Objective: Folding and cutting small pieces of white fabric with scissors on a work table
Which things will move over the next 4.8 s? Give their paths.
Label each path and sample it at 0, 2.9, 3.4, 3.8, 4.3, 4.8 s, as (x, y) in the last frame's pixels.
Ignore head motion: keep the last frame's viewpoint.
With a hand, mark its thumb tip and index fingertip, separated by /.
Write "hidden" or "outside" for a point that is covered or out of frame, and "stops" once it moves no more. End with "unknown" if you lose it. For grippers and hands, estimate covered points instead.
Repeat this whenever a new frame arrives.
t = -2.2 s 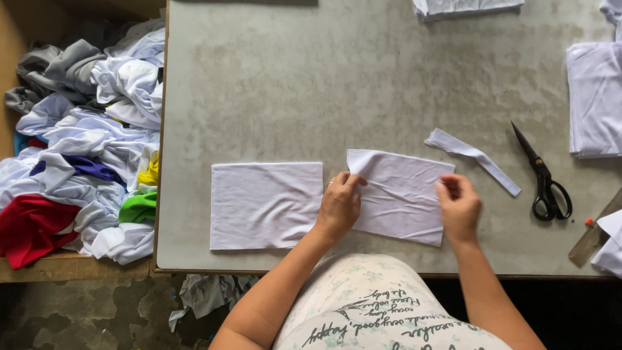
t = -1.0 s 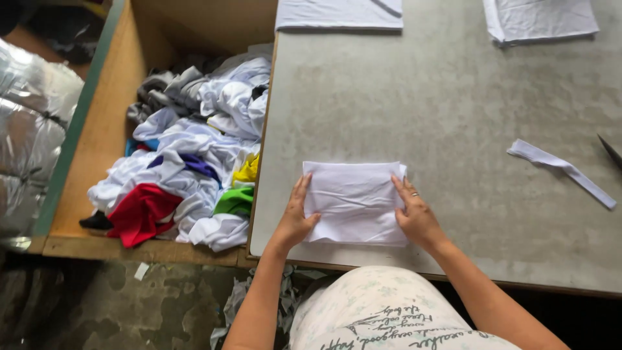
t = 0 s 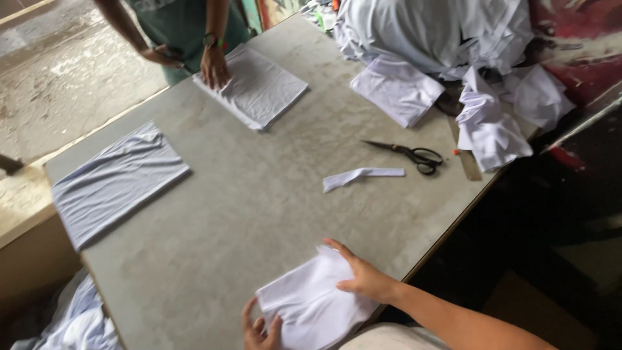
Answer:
small thin white fabric piece: (313, 299) (384, 110) stops
large white fabric sheet: (491, 126) (347, 180) (298, 320) (265, 273) (269, 267) (260, 265)
right hand: (342, 288)/(325, 242) (395, 243)/(356, 224) (336, 231)/(326, 220) (335, 208)/(330, 200) (341, 219)/(336, 212) (332, 211)/(340, 210)

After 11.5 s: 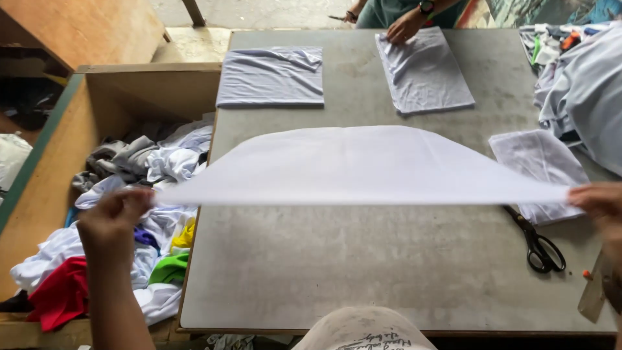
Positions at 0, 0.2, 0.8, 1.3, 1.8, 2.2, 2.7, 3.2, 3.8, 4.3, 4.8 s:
large white fabric sheet: (362, 167) (341, 200) (339, 214) (344, 238) (344, 243) (345, 235) (345, 252) (347, 264) (347, 272) (350, 272) (353, 272)
left hand: (145, 192)/(146, 193) (205, 245)/(201, 238) (275, 235)/(251, 215) (238, 221)/(227, 203) (220, 190)/(220, 189) (219, 188)/(221, 184) (344, 209)/(350, 199) (339, 218)/(344, 203) (348, 222)/(328, 199) (355, 231)/(336, 210) (359, 235)/(342, 214)
right hand: (583, 199)/(574, 201) (489, 245)/(488, 241) (417, 240)/(433, 214) (461, 223)/(456, 210) (460, 189)/(460, 186) (460, 180)/(452, 178) (361, 216)/(355, 209) (368, 215)/(360, 218) (367, 227)/(364, 228) (365, 235)/(360, 235) (356, 243)/(357, 240)

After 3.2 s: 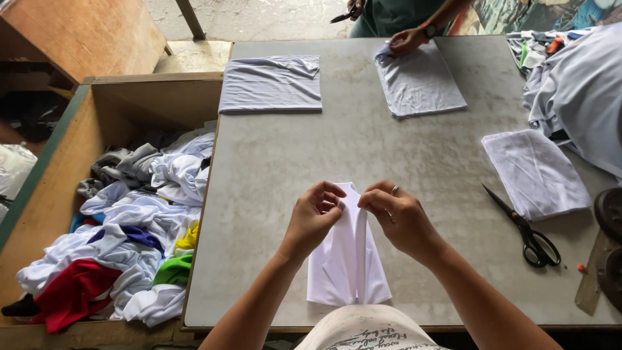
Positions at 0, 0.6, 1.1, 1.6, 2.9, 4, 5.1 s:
large white fabric sheet: (348, 253) (348, 259) (351, 258) (354, 259) (345, 252) (252, 187) (287, 233)
left hand: (339, 210)/(343, 195) (348, 211)/(328, 191) (355, 219)/(336, 201) (358, 224)/(342, 206) (356, 209)/(351, 196) (40, 125)/outside outside
right hand: (367, 206)/(359, 208) (365, 215)/(363, 215) (364, 223)/(359, 223) (355, 230)/(356, 227) (358, 199)/(363, 199) (404, 226)/(422, 194) (532, 232)/(541, 213)

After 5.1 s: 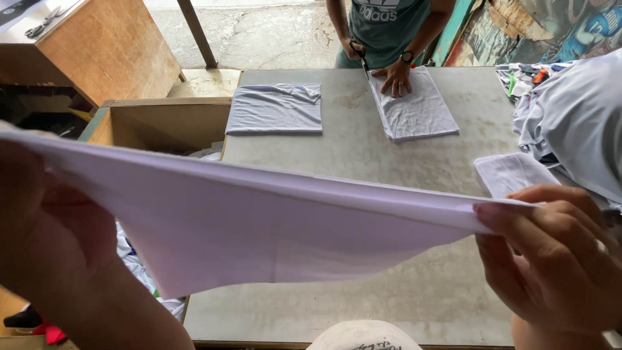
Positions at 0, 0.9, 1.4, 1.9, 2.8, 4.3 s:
large white fabric sheet: (272, 219) (213, 311) (216, 248) (305, 190) (343, 237) (341, 254)
right hand: (481, 225)/(487, 209) (425, 280)/(444, 276) (431, 230)/(437, 218) (409, 151)/(411, 146) (409, 288)/(409, 285) (369, 243)/(392, 212)

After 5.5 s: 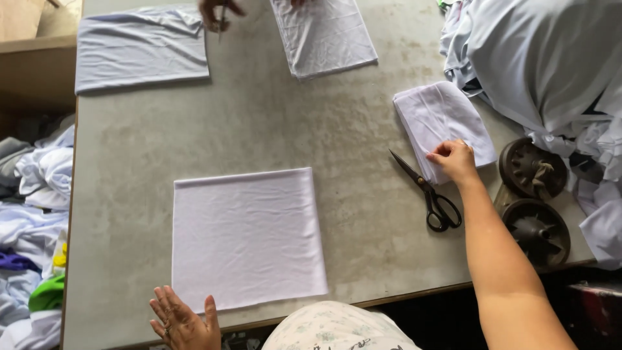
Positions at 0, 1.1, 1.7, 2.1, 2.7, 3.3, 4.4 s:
small thin white fabric piece: (446, 128) (446, 127) (446, 128) (463, 101) (196, 347) (184, 279) (206, 272)
left hand: (209, 299)/(164, 289) (219, 307)/(175, 301) (223, 309)/(182, 304) (229, 290)/(190, 280) (187, 334)/(188, 325) (143, 262)/(142, 256) (161, 317)/(153, 306)
right hand: (425, 157)/(433, 156) (432, 158)/(434, 156) (435, 154)/(436, 156) (502, 113)/(491, 102) (238, 316)/(228, 299) (247, 237)/(245, 233) (266, 294)/(266, 288)

